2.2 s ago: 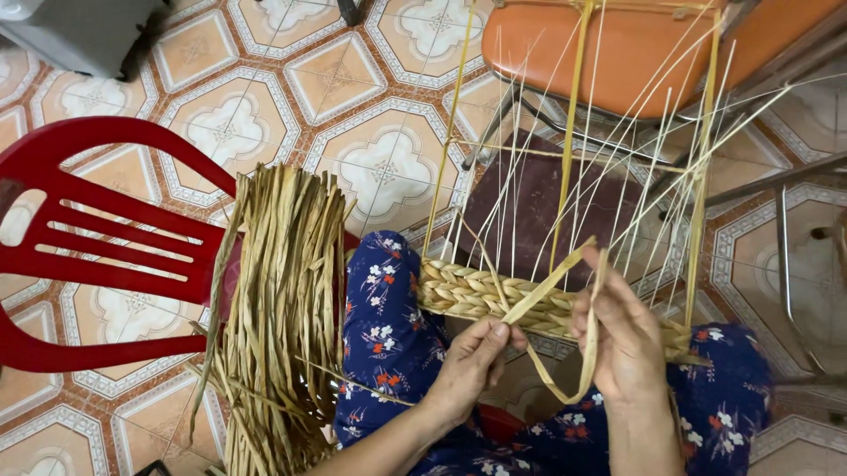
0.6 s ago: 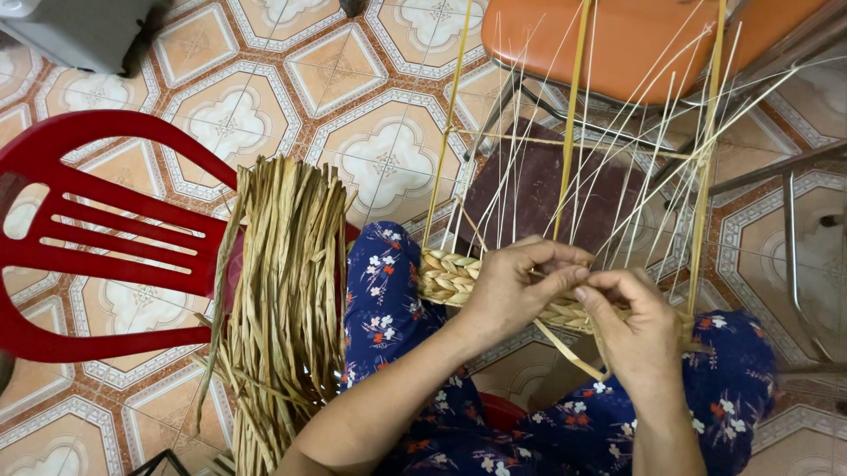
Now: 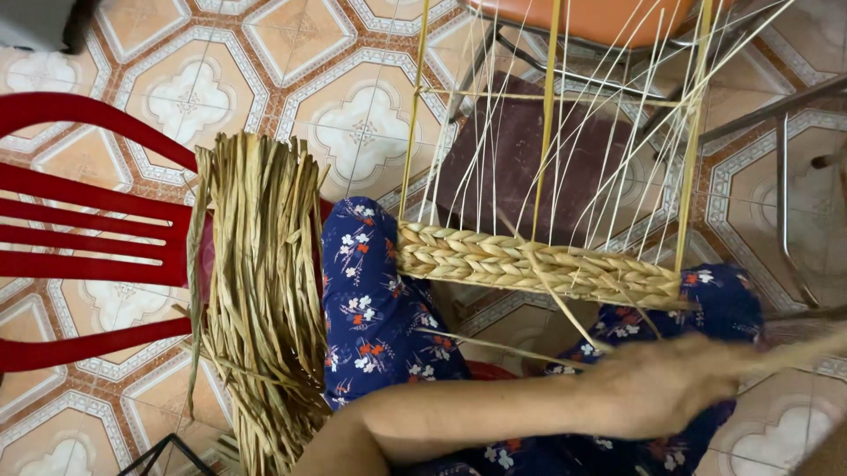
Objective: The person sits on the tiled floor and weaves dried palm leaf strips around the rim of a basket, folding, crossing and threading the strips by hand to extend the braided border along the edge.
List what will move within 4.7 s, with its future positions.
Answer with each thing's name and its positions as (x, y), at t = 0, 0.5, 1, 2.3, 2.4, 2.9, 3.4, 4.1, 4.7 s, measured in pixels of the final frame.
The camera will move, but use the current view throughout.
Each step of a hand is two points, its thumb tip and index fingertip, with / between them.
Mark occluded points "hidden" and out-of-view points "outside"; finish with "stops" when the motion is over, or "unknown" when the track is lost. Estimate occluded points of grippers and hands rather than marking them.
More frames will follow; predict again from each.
woven basket panel on frame: (536, 267) (567, 278) (555, 271) (530, 261) (526, 262) (528, 257) (555, 269) (533, 259) (545, 274)
dried palm leaf strip: (582, 331) (686, 287) (723, 327) (642, 216) (637, 208) (621, 294) (616, 287) (744, 282) (687, 228)
left hand: (721, 408)/(746, 359) (558, 248)/(560, 246) (566, 262)/(563, 263) (578, 259)/(574, 263) (574, 261)/(581, 259) (576, 260)/(580, 262) (581, 235)/(578, 239) (594, 261)/(583, 265) (595, 250)/(599, 241)

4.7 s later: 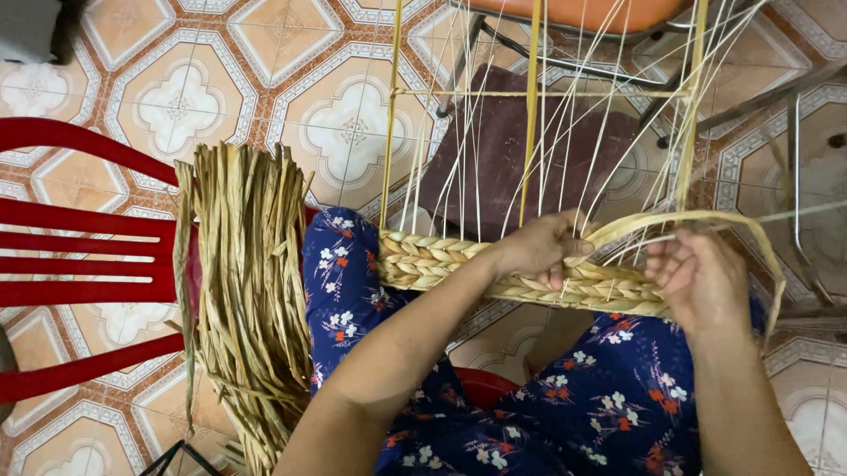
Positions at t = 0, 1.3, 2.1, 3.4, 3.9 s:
woven basket panel on frame: (523, 283) (514, 268) (532, 283) (519, 267) (507, 275)
dried palm leaf strip: (688, 216) (679, 258) (640, 269) (657, 257) (639, 266)
left hand: (590, 244)/(595, 232) (601, 249)/(603, 254) (613, 256)/(616, 255) (605, 257)/(613, 258) (602, 232)/(605, 235)
right hand: (670, 232)/(662, 233) (712, 223)/(753, 163) (662, 273)/(663, 266) (678, 226)/(670, 223) (652, 281)/(662, 269)

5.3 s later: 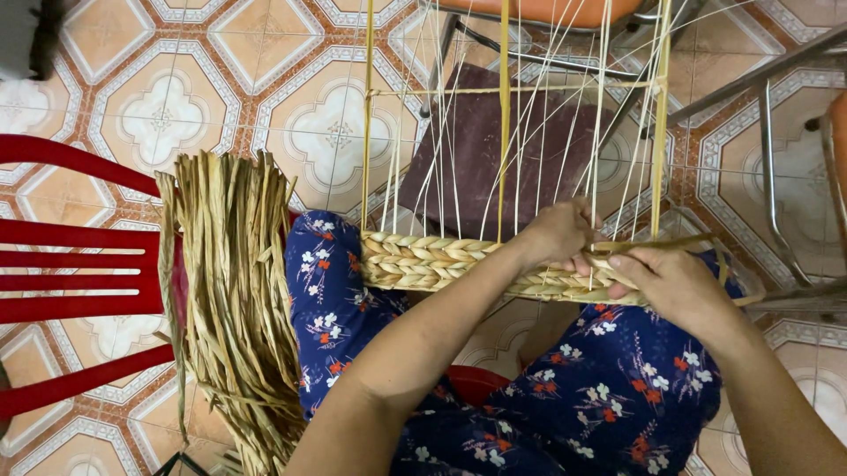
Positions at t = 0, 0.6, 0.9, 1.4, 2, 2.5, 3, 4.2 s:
woven basket panel on frame: (492, 264) (520, 280) (500, 266) (493, 266) (495, 266) (501, 265) (505, 270) (492, 264)
dried palm leaf strip: (648, 246) (621, 250) (656, 219) (681, 202) (737, 186) (763, 203) (647, 264) (651, 275)
left hand: (596, 236)/(598, 230) (614, 257)/(613, 256) (602, 255)/(600, 256) (603, 242)/(612, 240) (626, 253)/(630, 249) (611, 230)/(611, 217) (629, 256)/(620, 256) (571, 226)/(581, 217)
right hand: (614, 269)/(611, 271) (629, 256)/(626, 251) (634, 251)/(632, 252) (705, 212)/(692, 210) (648, 259)/(655, 243) (635, 294)/(642, 277) (664, 249)/(660, 241) (662, 259)/(663, 256)

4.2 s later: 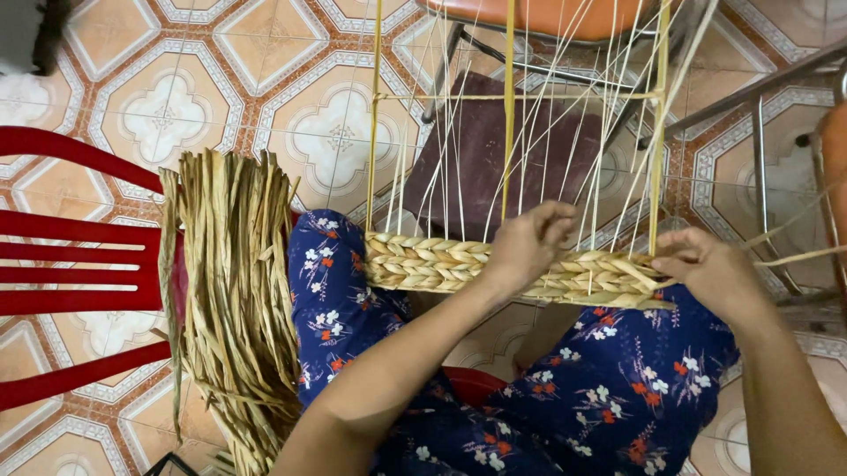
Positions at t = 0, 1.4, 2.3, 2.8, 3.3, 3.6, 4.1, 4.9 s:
woven basket panel on frame: (487, 264) (551, 253) (489, 270) (501, 267) stops
dried palm leaf strip: (642, 276) (673, 253) (752, 250) (769, 264) (734, 260) (676, 286) (670, 313) (656, 288)
dried palm leaf strip: hidden (206, 253) (419, 202) (768, 274) (758, 212) (763, 205) (807, 245) (816, 243)
left hand: (566, 227)/(576, 218) (230, 245)/(221, 252) (362, 237)/(370, 224) (648, 286)/(651, 264) (633, 281)/(644, 268) (636, 292)/(643, 266) (611, 305)/(658, 291) (628, 259)/(629, 261)
right hand: (653, 261)/(653, 258) (694, 247)/(689, 227) (640, 250)/(636, 209) unknown

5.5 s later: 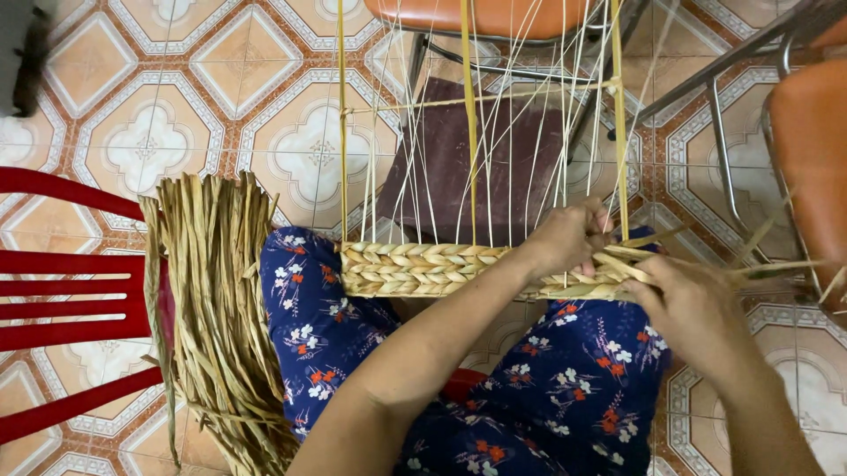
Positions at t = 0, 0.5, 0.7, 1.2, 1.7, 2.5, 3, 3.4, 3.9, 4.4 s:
dried palm leaf strip: (625, 270) (669, 269) (644, 261) (652, 263) (650, 270) (654, 285) hidden hidden hidden hidden
dried palm leaf strip: (748, 245) (669, 227) (684, 211) (652, 186) (635, 183) (696, 250) (633, 140) (625, 145) (626, 157) (624, 183)
left hand: (607, 240)/(607, 239) (629, 253)/(627, 251) (619, 246)/(610, 247) (614, 242)/(601, 254) (615, 240)/(613, 248) (639, 257)/(639, 236) (633, 231)/(629, 227) (628, 220)/(618, 225) (605, 246)/(614, 238) (611, 226)/(611, 227)
right hand: (633, 288)/(644, 284) (718, 205)/(722, 205) (655, 236)/(663, 240) (653, 212)/(653, 183) (649, 241)/(651, 228) (758, 233)/(744, 228) (630, 261)/(642, 237) (650, 255)/(640, 247) (628, 247)/(636, 238) (620, 254)/(614, 239)

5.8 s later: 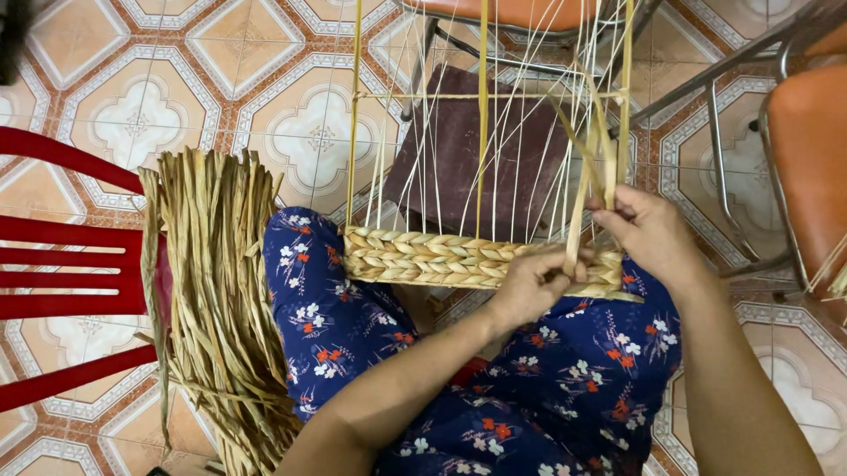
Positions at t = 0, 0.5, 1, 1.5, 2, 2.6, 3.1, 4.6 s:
dried palm leaf strip: (606, 152) (599, 173) (611, 172) hidden hidden hidden hidden hidden
left hand: (575, 278)/(583, 280) (520, 266)/(527, 280) (592, 246)/(593, 237) (624, 191)/(637, 214) (561, 233)/(571, 210) (578, 238)/(600, 213) (556, 287)/(541, 271) (597, 195)/(607, 189)
right hand: (599, 217)/(593, 205) (614, 251)/(613, 240) (609, 244)/(608, 244) (607, 224)/(591, 228) (608, 250)/(594, 234) (611, 241)/(607, 230) (600, 232)/(599, 230) (586, 240)/(581, 235)

